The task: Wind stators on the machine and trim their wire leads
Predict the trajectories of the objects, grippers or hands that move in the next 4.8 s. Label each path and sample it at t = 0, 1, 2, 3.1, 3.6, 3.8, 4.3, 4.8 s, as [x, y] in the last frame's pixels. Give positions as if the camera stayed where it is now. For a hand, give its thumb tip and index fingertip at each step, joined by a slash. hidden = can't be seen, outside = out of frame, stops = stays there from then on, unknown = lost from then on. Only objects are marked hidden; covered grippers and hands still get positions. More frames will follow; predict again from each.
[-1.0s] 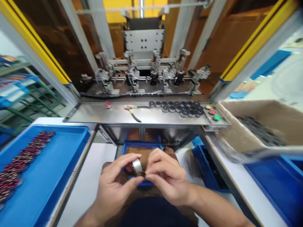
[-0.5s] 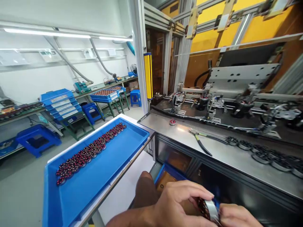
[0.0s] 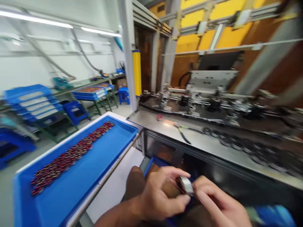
wound stator with metal rim: [185, 186] [180, 181] [160, 163] [172, 170] [176, 171] stops
wire cutters with green and black handles: [183, 131] [183, 131] [182, 129] [192, 201] [194, 201] [194, 201] [191, 199] [193, 197]
left hand: [186, 201]/[185, 174] [172, 191]/[181, 174] [161, 168]/[159, 155] [175, 175]/[174, 161] [178, 175]/[178, 163] [177, 176]/[177, 163] [171, 172]/[174, 167] [172, 175]/[176, 170]
right hand: [196, 188]/[196, 201] [187, 194]/[189, 188] [184, 135]/[183, 129] [190, 218]/[184, 182] [192, 217]/[186, 183] [194, 216]/[186, 184] [193, 217]/[187, 180] [193, 211]/[187, 179]

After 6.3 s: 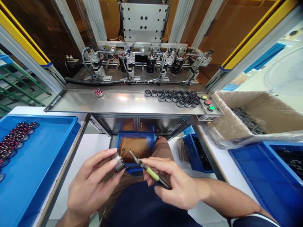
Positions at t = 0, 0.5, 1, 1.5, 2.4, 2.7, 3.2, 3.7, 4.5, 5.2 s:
wound stator with metal rim: hidden [118, 161] [119, 162] [119, 161] [26, 183] [8, 174] hidden hidden hidden hidden
wound stator with red coils: [99, 93] [99, 93] [99, 93] [99, 93] [99, 93] [99, 93] [99, 93] [99, 93] [89, 95] outside
wire cutters with green and black handles: [149, 170] [147, 179] [146, 177] [150, 167] [129, 96] [126, 100] [126, 100] [118, 100] [121, 100] [122, 100]
right hand: [157, 190]/[137, 164] [157, 206]/[134, 171] [157, 204]/[131, 179] [156, 187]/[138, 160] [126, 105]/[122, 93] [120, 104]/[121, 97] [120, 104]/[120, 100] [108, 88]/[106, 79] [115, 100]/[119, 98] unknown

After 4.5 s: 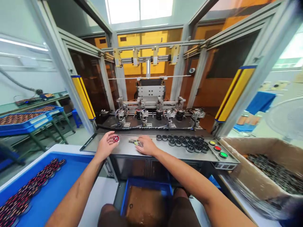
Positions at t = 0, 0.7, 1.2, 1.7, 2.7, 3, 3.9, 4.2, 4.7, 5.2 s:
wound stator with red coils: [116, 139] outside outside [135, 203] [141, 208] [143, 210] [139, 212] [140, 214] [137, 210] [140, 214]
left hand: [119, 138]/[117, 133] outside outside [140, 209]/[130, 188] [144, 216]/[135, 190] [143, 219]/[136, 193] [145, 218]/[140, 200] [145, 221]/[144, 201] [143, 214]/[139, 197] [145, 219]/[143, 199]

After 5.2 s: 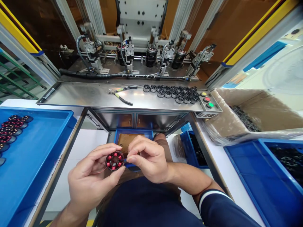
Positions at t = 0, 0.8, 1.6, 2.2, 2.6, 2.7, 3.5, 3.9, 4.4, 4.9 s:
wound stator with red coils: [115, 161] [111, 163] [121, 166] [119, 162] [121, 154] [121, 156] [121, 162] [118, 157] [119, 159] [115, 162]
left hand: [122, 163]/[117, 149] [119, 165]/[115, 152] [125, 174]/[130, 156] [128, 166]/[116, 154] [125, 171]/[125, 146] [116, 165]/[125, 149] [104, 184]/[121, 150] [119, 169]/[114, 153] [121, 165]/[110, 155] [92, 176]/[112, 148]
right hand: [125, 161]/[129, 163] [128, 170]/[125, 171] [125, 183]/[128, 178] [133, 164]/[128, 164] [132, 154]/[131, 156] [131, 155]/[130, 157] [129, 163]/[128, 162] [130, 157]/[128, 160] [126, 150]/[129, 156] [124, 164]/[124, 163]

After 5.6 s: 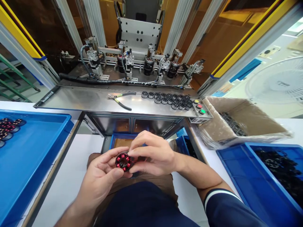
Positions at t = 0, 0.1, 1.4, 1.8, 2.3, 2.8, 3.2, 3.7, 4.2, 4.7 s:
wound stator with red coils: [124, 162] [122, 162] [122, 168] [128, 168] [128, 154] [133, 165] [129, 152] [121, 149] [127, 153] [128, 156]
left hand: [123, 168]/[126, 148] [122, 167]/[125, 148] [117, 156]/[138, 170] [103, 163]/[122, 149] [128, 169]/[120, 155] [127, 176]/[136, 146] [130, 160]/[123, 147] [123, 159]/[116, 146] [126, 169]/[115, 140] [128, 166]/[124, 146]
right hand: [130, 174]/[129, 158] [130, 169]/[130, 161] [134, 164]/[133, 166] [134, 160]/[135, 163] [136, 151]/[138, 155] [135, 162]/[137, 163] [138, 152]/[140, 156] [125, 163]/[129, 166] [133, 164]/[123, 155] [133, 169]/[134, 149]

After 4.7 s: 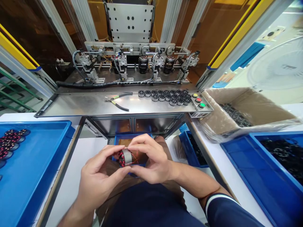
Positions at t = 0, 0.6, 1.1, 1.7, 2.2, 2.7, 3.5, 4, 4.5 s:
wound stator with red coils: [125, 158] [122, 158] [117, 167] [106, 171] [70, 188] [63, 166] [84, 163] [101, 156] [97, 160]
wire cutters with green and black handles: [117, 101] [117, 101] [117, 101] [117, 101] [117, 101] [115, 101] [128, 103] [135, 169] [123, 173]
left hand: [126, 167]/[121, 148] [125, 165]/[120, 151] [114, 171]/[118, 156] [105, 174]/[107, 166] [75, 193]/[68, 181] [72, 172]/[41, 165] [87, 172]/[80, 166] [104, 164]/[99, 158] [99, 168]/[94, 163]
right hand: [129, 170]/[127, 150] [134, 160]/[137, 162] [125, 167]/[128, 170] [110, 198]/[118, 169] [95, 158]/[101, 159] [117, 112]/[116, 97] [133, 107]/[124, 106] [133, 192]/[127, 163] [124, 189]/[111, 162]

